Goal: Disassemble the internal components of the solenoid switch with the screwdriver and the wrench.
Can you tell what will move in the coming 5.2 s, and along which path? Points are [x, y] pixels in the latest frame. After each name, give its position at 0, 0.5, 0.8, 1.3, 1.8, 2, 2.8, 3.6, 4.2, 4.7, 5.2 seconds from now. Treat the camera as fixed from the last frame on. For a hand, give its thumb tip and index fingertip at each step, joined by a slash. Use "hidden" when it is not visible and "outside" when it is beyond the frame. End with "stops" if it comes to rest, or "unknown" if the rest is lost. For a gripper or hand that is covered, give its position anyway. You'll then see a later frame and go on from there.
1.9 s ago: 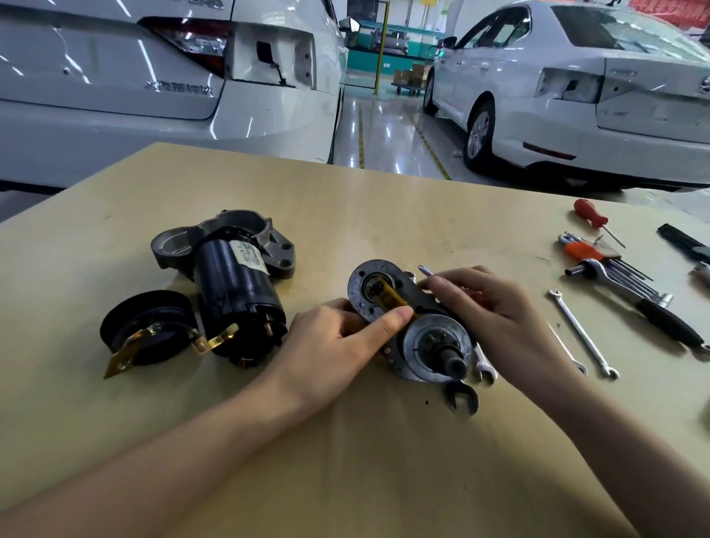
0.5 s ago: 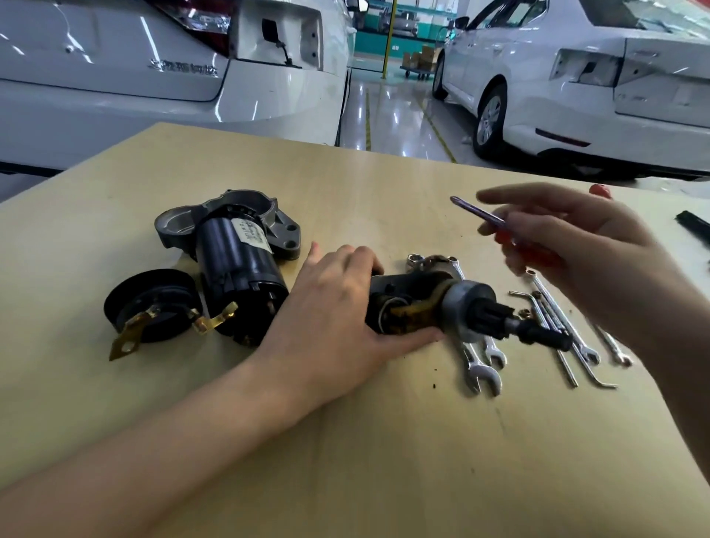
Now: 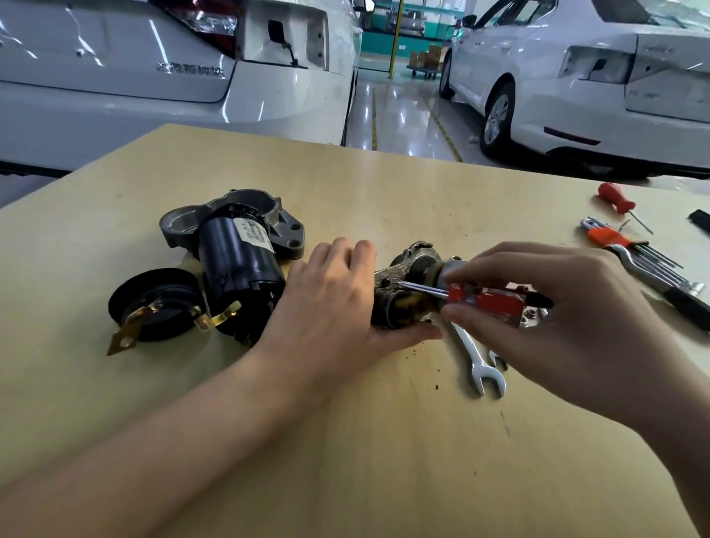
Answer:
starter drive assembly with pinion shaft: [419, 283] [409, 285] [407, 287] [405, 289] [401, 291] [403, 290] [433, 281] [421, 268] [421, 270] [422, 270] [394, 277]
screwdriver with clear red handle: [466, 295] [450, 292] [449, 290] [445, 287] [418, 284] [451, 284] [450, 501] [441, 336] stops
long silver hex key: [578, 351] [578, 351] [578, 351] [578, 351] [578, 351] [578, 351] [578, 351] [578, 338] [578, 331] [612, 223] [424, 218]
left hand: [449, 331]/[372, 277] [445, 338]/[375, 276] [396, 326]/[377, 276] [394, 332]/[390, 287] [398, 332]/[389, 287] [403, 332]/[389, 285] [391, 324]/[383, 268] [397, 321]/[376, 271] [395, 321]/[376, 271] [403, 319]/[384, 270] [398, 319]/[381, 277]
right hand: [446, 318]/[438, 292] [426, 305]/[424, 285] [432, 290]/[415, 284] [443, 301]/[427, 277] [453, 306]/[420, 290] [441, 292]/[428, 271] [396, 495]/[425, 488] [478, 319]/[486, 333] [595, 379]/[626, 374] [556, 286]/[551, 270] [418, 225]/[408, 243]

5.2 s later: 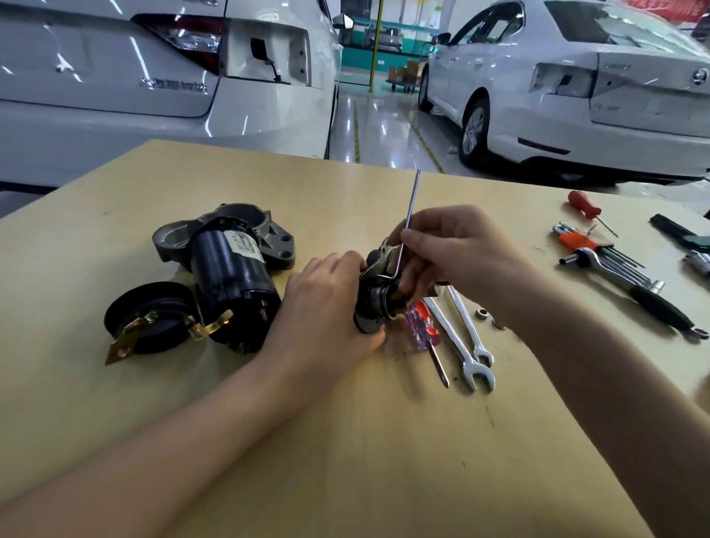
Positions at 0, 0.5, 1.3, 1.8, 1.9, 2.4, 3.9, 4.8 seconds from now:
starter drive assembly with pinion shaft: [382, 283] [380, 283] [381, 287] [373, 294] [386, 282] [388, 283] [382, 289] [388, 282]
long silver hex key: [407, 227] [401, 229] [394, 225] [408, 227] [412, 227] [417, 222] [376, 226] [426, 214]
right hand: [403, 234]/[394, 251] [399, 236]/[388, 255] [391, 240]/[391, 244] [388, 266]/[357, 248] [400, 253]/[386, 228] [404, 240]/[405, 221] [384, 246]/[373, 238] [416, 233]/[412, 221]

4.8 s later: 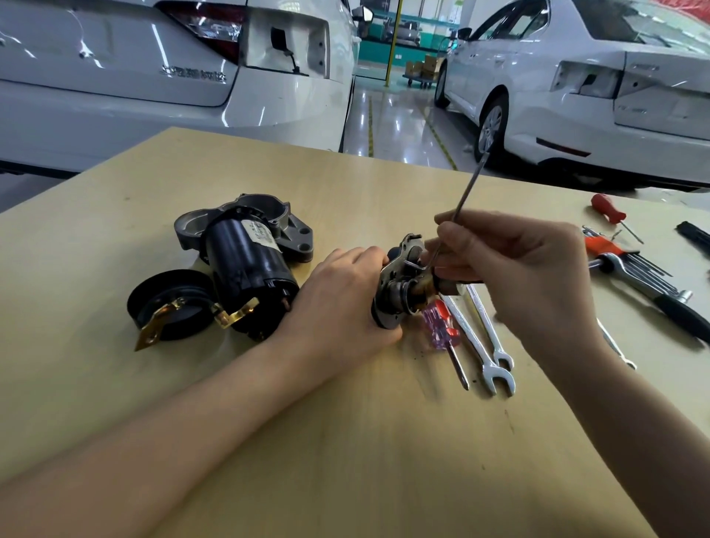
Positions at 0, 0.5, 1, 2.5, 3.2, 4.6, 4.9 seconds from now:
starter drive assembly with pinion shaft: [408, 281] [425, 277] [415, 279] [414, 255] [422, 266] stops
long silver hex key: [457, 213] [466, 261] [451, 278] [410, 292] [440, 304] [441, 303] [437, 309]
left hand: [401, 315]/[386, 277] [403, 319]/[390, 271] [398, 317]/[388, 276] [419, 291]/[406, 265] [413, 294]/[409, 292] [413, 288]/[401, 283] [416, 294]/[403, 271]
right hand: [442, 232]/[439, 219] [470, 264]/[467, 286] [448, 281]/[446, 294] [435, 306]/[421, 280] [472, 298]/[493, 336] [477, 349]/[461, 319] [478, 327]/[472, 333]

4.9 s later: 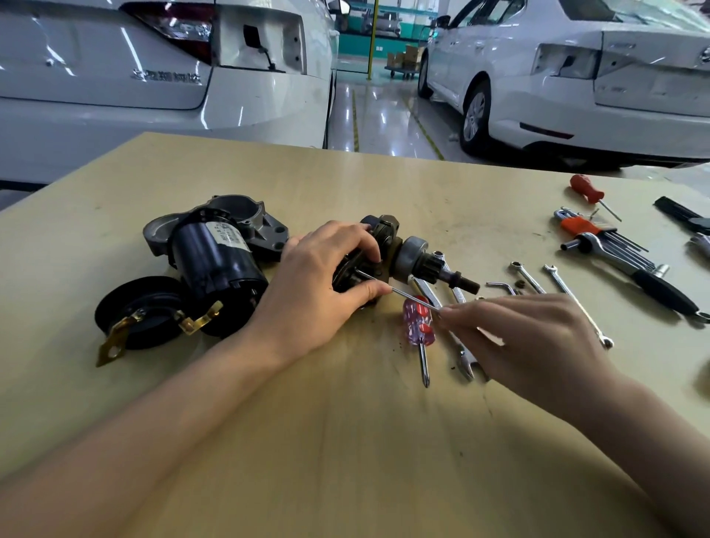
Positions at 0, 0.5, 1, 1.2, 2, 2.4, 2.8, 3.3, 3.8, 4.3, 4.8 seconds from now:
left hand: [391, 285]/[377, 263] [390, 286]/[393, 279] [390, 288]/[394, 282] [389, 291]/[392, 286] [389, 288]/[394, 282] [390, 287]/[399, 276] stops
right hand: [454, 314]/[449, 320] [450, 294]/[457, 326] [442, 314]/[455, 324] [444, 333]/[451, 341] [427, 334]/[445, 342] [430, 314]/[454, 322] [448, 301]/[439, 334] [450, 322]/[436, 313] [455, 333]/[440, 327] [461, 311]/[444, 309] [446, 307]/[440, 335]

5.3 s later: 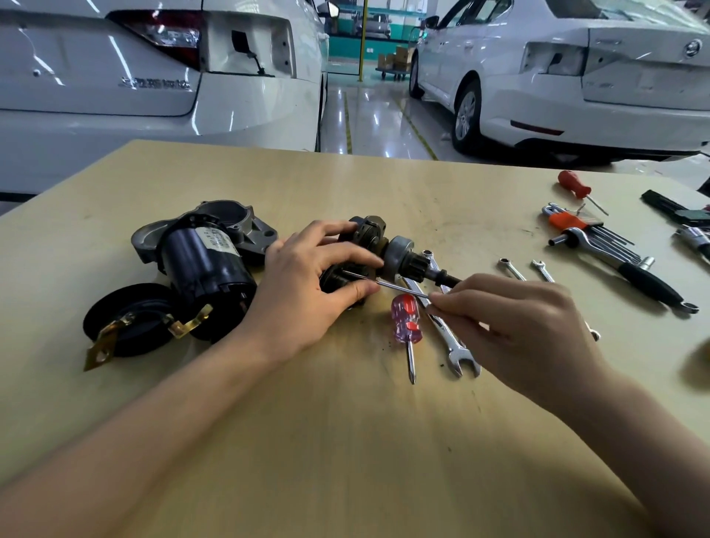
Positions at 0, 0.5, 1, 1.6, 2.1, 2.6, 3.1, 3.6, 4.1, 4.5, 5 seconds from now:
long silver hex key: [399, 288] [397, 294] [398, 297] [397, 291] [399, 293] [398, 292] [398, 291] [401, 292] [407, 292] [449, 248] [383, 233]
left hand: [382, 285]/[386, 267] [380, 290]/[385, 278] [380, 291]/[385, 274] [380, 290]/[384, 270] [382, 289]/[385, 277] [379, 287]/[384, 265] [380, 286]/[383, 276] [381, 288]/[378, 282] [362, 282]/[354, 242] [349, 286]/[342, 272] [347, 287]/[340, 284]
right hand: [437, 311]/[431, 311] [430, 312]/[423, 332] [424, 312]/[440, 324] [426, 305]/[436, 312] [433, 301]/[427, 326] [433, 307]/[436, 313] [431, 293]/[428, 330] [434, 311]/[451, 321] [435, 309]/[425, 312] [461, 271]/[449, 270] [361, 282]/[353, 281]

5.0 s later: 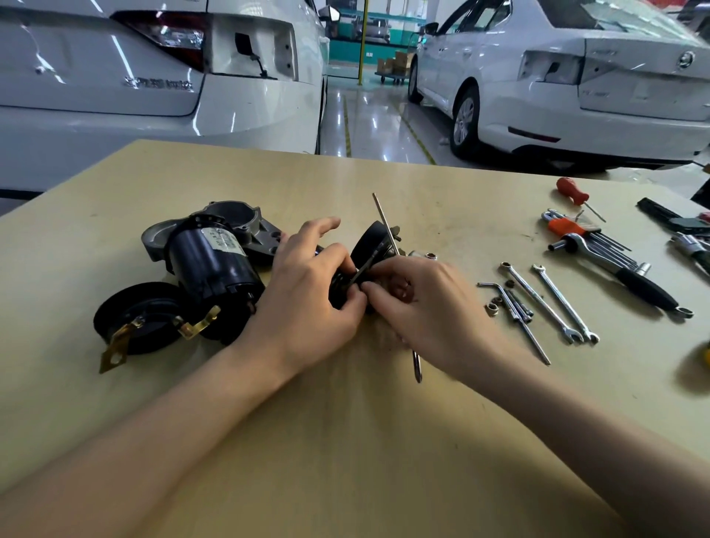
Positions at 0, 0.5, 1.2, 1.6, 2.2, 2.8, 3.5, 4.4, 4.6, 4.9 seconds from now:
starter drive assembly with pinion shaft: [377, 251] [393, 267] [394, 268] [394, 268] [385, 266] [423, 260] [430, 249] [385, 223] [363, 207] [359, 205]
long silver hex key: [392, 235] [484, 219] [536, 275] [516, 296] [524, 304] [538, 317] stops
dark cylindrical solenoid housing: [337, 288] [336, 283] [339, 269] [342, 272] [341, 290] [338, 271] [337, 284] hidden hidden hidden
black coil spring: hidden hidden hidden hidden hidden [365, 275] [351, 312] stops
small dark screw: [361, 284] [457, 257] hidden hidden hidden hidden hidden hidden hidden hidden
left hand: [356, 287]/[348, 285] [356, 273]/[354, 275] [332, 270]/[355, 247] [314, 299]/[346, 221] [307, 292]/[349, 236] [315, 285]/[334, 231] [333, 296]/[345, 229] [385, 236]/[376, 236] [351, 214]/[364, 232] [346, 214]/[360, 230]
right hand: [369, 283]/[360, 281] [455, 264]/[459, 269] [536, 289]/[504, 263] [522, 289]/[531, 278] [384, 267]/[401, 279] [428, 252]/[422, 256] [431, 236]/[422, 253] [408, 232]/[415, 200] [377, 245]/[390, 283] [340, 276]/[356, 290]

